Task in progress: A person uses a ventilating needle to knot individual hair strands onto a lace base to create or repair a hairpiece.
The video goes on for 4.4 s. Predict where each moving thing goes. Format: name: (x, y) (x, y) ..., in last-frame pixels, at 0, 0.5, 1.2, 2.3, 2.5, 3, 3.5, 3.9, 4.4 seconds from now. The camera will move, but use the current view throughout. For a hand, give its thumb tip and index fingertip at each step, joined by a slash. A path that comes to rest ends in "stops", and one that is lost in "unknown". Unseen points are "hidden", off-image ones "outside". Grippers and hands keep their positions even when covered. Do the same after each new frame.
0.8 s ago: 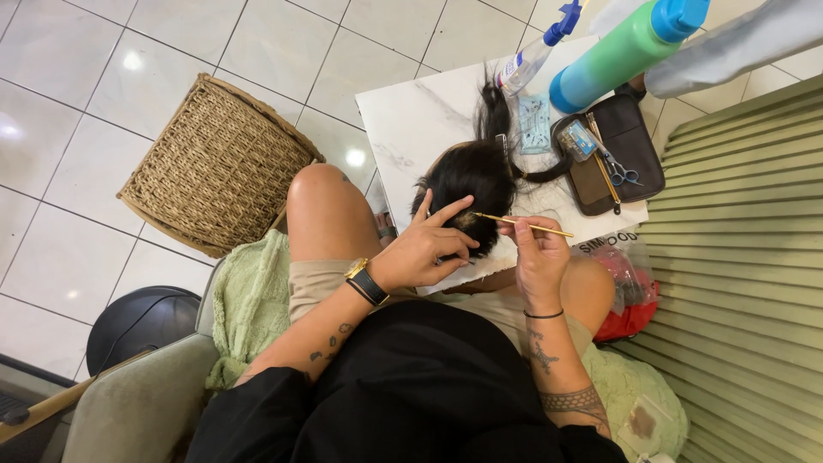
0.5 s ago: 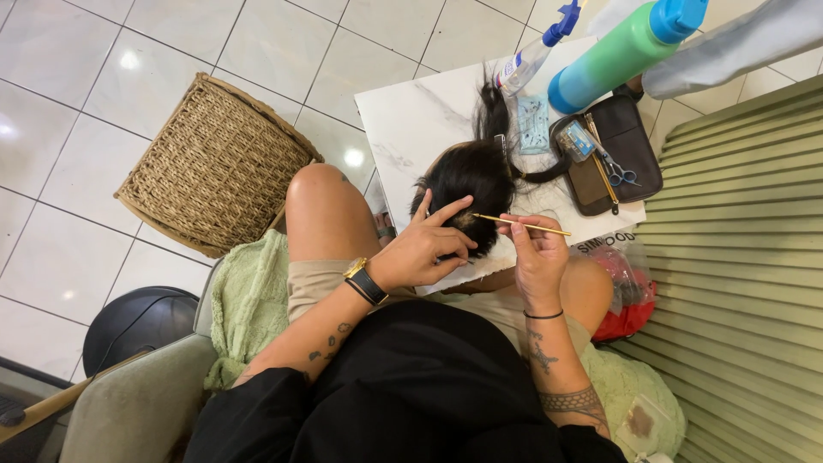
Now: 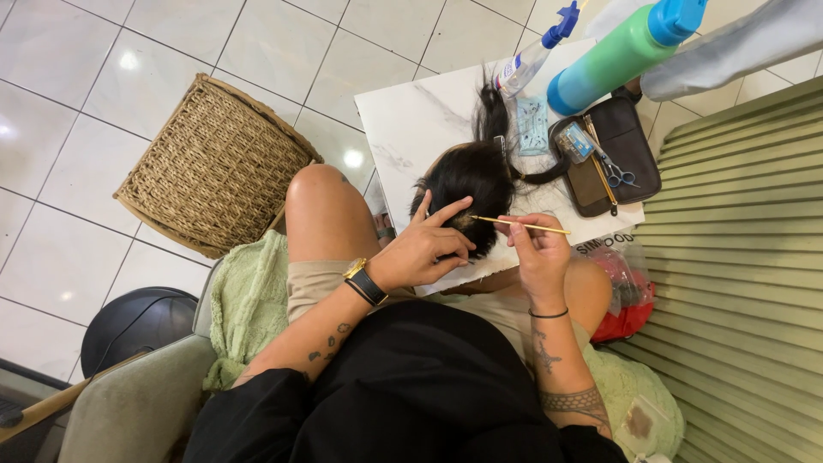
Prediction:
gold ventilating needle: (521, 225) (514, 214) (515, 214) (526, 215) (542, 199) (506, 226) (530, 222) (524, 223) (524, 225)
left hand: (467, 261)/(461, 263) (462, 234)/(459, 231) (447, 211)/(447, 212) (453, 213)/(452, 213) (452, 216)/(450, 217) (457, 213)/(454, 214) (471, 260)/(462, 259) stops
right hand: (515, 223)/(522, 219) (511, 213)/(518, 208) (512, 216)/(518, 210) (526, 211)/(533, 211) (542, 193)/(550, 195) (513, 218)/(516, 220) (533, 220)/(536, 219) (522, 222)/(530, 220) (519, 224)/(525, 223)

